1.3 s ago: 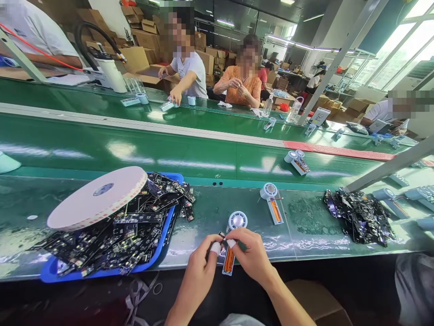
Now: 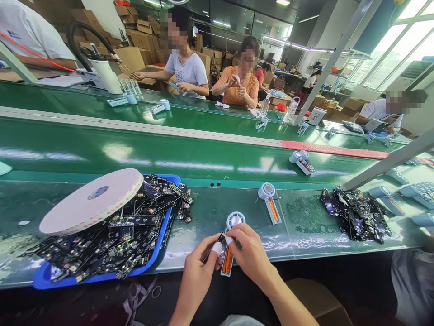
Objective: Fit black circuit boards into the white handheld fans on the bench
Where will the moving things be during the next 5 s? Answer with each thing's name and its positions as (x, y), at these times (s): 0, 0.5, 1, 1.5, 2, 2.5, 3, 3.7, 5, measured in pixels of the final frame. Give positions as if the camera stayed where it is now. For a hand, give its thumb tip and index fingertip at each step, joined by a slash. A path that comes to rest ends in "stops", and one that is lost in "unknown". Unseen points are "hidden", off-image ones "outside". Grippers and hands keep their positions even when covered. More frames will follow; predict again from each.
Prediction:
white handheld fan: (232, 239) (232, 239) (232, 239) (232, 239) (232, 239) (232, 239) (232, 239) (231, 238) (222, 237)
black circuit board: (214, 246) (216, 243) (208, 247) (214, 244) (212, 247) (213, 245) (215, 241) (241, 257) (241, 243)
left hand: (219, 246)/(222, 238) (218, 246)/(225, 242) (209, 249)/(218, 236) (208, 254)/(225, 241) (211, 250)/(219, 239) (213, 247)/(221, 238) (215, 245)/(227, 234) (216, 242)/(226, 239) (222, 234)/(227, 227)
right hand: (232, 238)/(224, 239) (228, 238)/(221, 241) (229, 257)/(227, 261) (233, 242)/(226, 243) (230, 241)/(222, 240) (230, 237)/(219, 234) (229, 235)/(223, 235) (228, 237)/(227, 235) (235, 240)/(229, 234)

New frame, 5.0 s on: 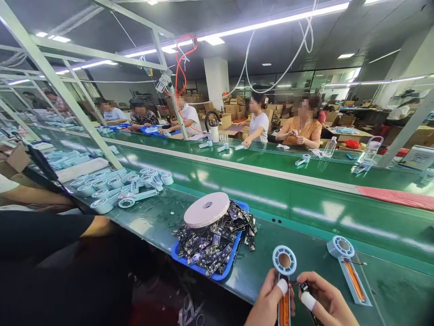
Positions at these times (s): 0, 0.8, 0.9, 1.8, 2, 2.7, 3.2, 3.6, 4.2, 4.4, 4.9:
white handheld fan: (284, 283) (281, 275) (282, 277) (282, 272) (285, 272) (281, 263) (284, 258) (288, 259) (296, 255) stops
white handheld fan: (347, 267) (347, 267) (347, 267) (347, 267) (347, 267) (347, 267) (347, 267) (347, 267) (347, 267) (347, 267) (311, 282)
black circuit board: (309, 300) (290, 311) (292, 310) (291, 293) (292, 290) (281, 273) (286, 267) (288, 267) (273, 263) stops
black circuit board: hidden hidden hidden hidden hidden hidden hidden hidden hidden (253, 227) (279, 275)
left hand: (286, 278)/(289, 274) (279, 277)/(277, 271) (281, 279)/(279, 273) (278, 276)/(273, 267) (279, 273)/(276, 263) (283, 273)/(277, 264) (284, 264)/(290, 273) (267, 238)/(270, 243) (250, 212)/(251, 212) (258, 231)/(257, 227) (280, 279)/(282, 277)
right hand: (303, 292)/(294, 283) (287, 317)/(290, 320) (283, 317)/outside (291, 302)/(287, 280) (295, 303)/(287, 274) (294, 310)/(279, 269) (294, 286)/(285, 259) (297, 285)/(294, 263) (295, 292)/(302, 268) (347, 283)/(354, 263) (321, 305)/(310, 276)

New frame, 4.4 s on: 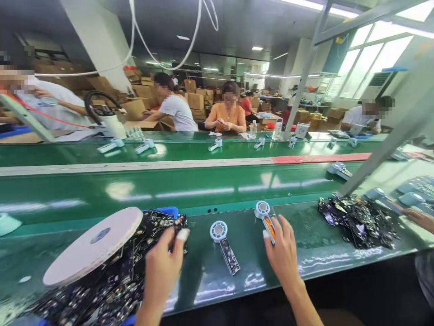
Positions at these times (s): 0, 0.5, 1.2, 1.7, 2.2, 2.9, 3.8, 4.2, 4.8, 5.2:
white handheld fan: (267, 221) (244, 249) (243, 260) (230, 268) stops
black circuit board: (179, 230) (217, 260) (227, 269) (225, 271) (215, 272) (224, 274) (227, 272) (225, 268) (222, 279) (221, 277)
left hand: (185, 231)/(186, 227) (217, 264)/(221, 259) (236, 267)/(235, 261) (235, 266)/(237, 269) (230, 269)/(225, 267) (226, 271)/(228, 288) (225, 277)/(227, 289) (224, 271)/(228, 283) (215, 283)/(228, 261) (217, 281)/(227, 274)
right hand: (267, 233)/(269, 216) (253, 260)/(244, 243) (246, 252)/(241, 256) (244, 266)/(231, 258) (237, 267)/(228, 270) (233, 263)/(231, 271) (233, 264)/(230, 270) (232, 261)/(227, 263) (239, 267)/(231, 267) (231, 262)/(225, 264)

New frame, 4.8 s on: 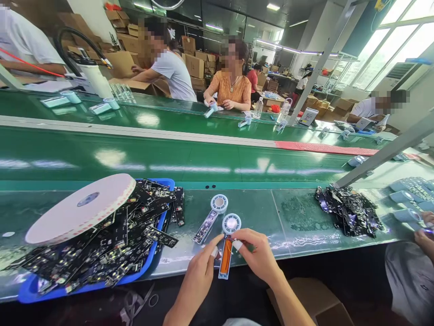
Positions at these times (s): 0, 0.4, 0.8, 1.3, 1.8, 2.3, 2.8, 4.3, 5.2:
white handheld fan: (228, 242) (228, 242) (228, 242) (228, 242) (228, 242) (228, 242) (228, 242) (228, 242) (220, 250)
black circuit board: (217, 251) (217, 249) (212, 249) (216, 249) (213, 249) (213, 248) (214, 254) (211, 252) (240, 264)
left hand: (210, 254)/(224, 236) (213, 252)/(222, 247) (214, 250)/(216, 239) (214, 255)/(220, 241) (212, 248)/(220, 241) (207, 254)/(218, 237) (205, 261)/(220, 243) (209, 254)/(219, 246) (227, 249)/(223, 246)
right hand: (236, 243)/(228, 242) (228, 237)/(222, 239) (227, 241)/(221, 243) (223, 240)/(219, 248) (224, 239)/(216, 238) (235, 248)/(224, 249) (219, 243)/(215, 243) (224, 243)/(216, 242) (231, 248)/(228, 245)

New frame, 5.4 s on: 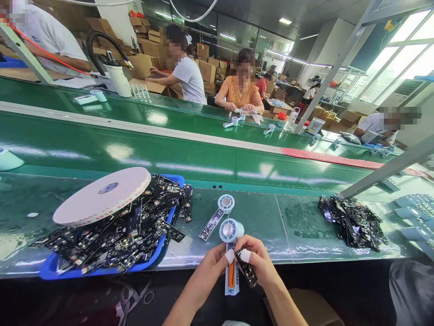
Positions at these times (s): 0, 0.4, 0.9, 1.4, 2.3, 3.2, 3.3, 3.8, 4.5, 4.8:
white handheld fan: (232, 251) (223, 243) (220, 236) (220, 242) (223, 242) (221, 243) (221, 242) (223, 235) (249, 219) (242, 212)
black circuit board: (211, 225) (211, 225) (211, 225) (211, 225) (211, 225) (211, 225) (211, 225) (211, 225) (214, 222) (227, 226)
black circuit board: (247, 267) (244, 249) (235, 242) (235, 268) (240, 251) (228, 254) (230, 249) (228, 251) (250, 225) (245, 219)
left hand: (238, 251)/(243, 250) (226, 241)/(224, 232) (221, 242)/(217, 229) (210, 239)/(220, 230) (226, 243)/(223, 236) (223, 238)/(223, 240) (223, 237)/(224, 234) (226, 238)/(218, 227) (214, 221)/(218, 214) (227, 218)/(228, 219)
right hand: (240, 256)/(237, 254) (236, 253)/(234, 236) (244, 248)/(237, 249) (222, 255)/(230, 278) (238, 257)/(236, 247) (239, 263)/(232, 242) (240, 260)/(234, 240) (234, 260)/(229, 232) (254, 237)/(254, 216) (242, 224)/(243, 212)

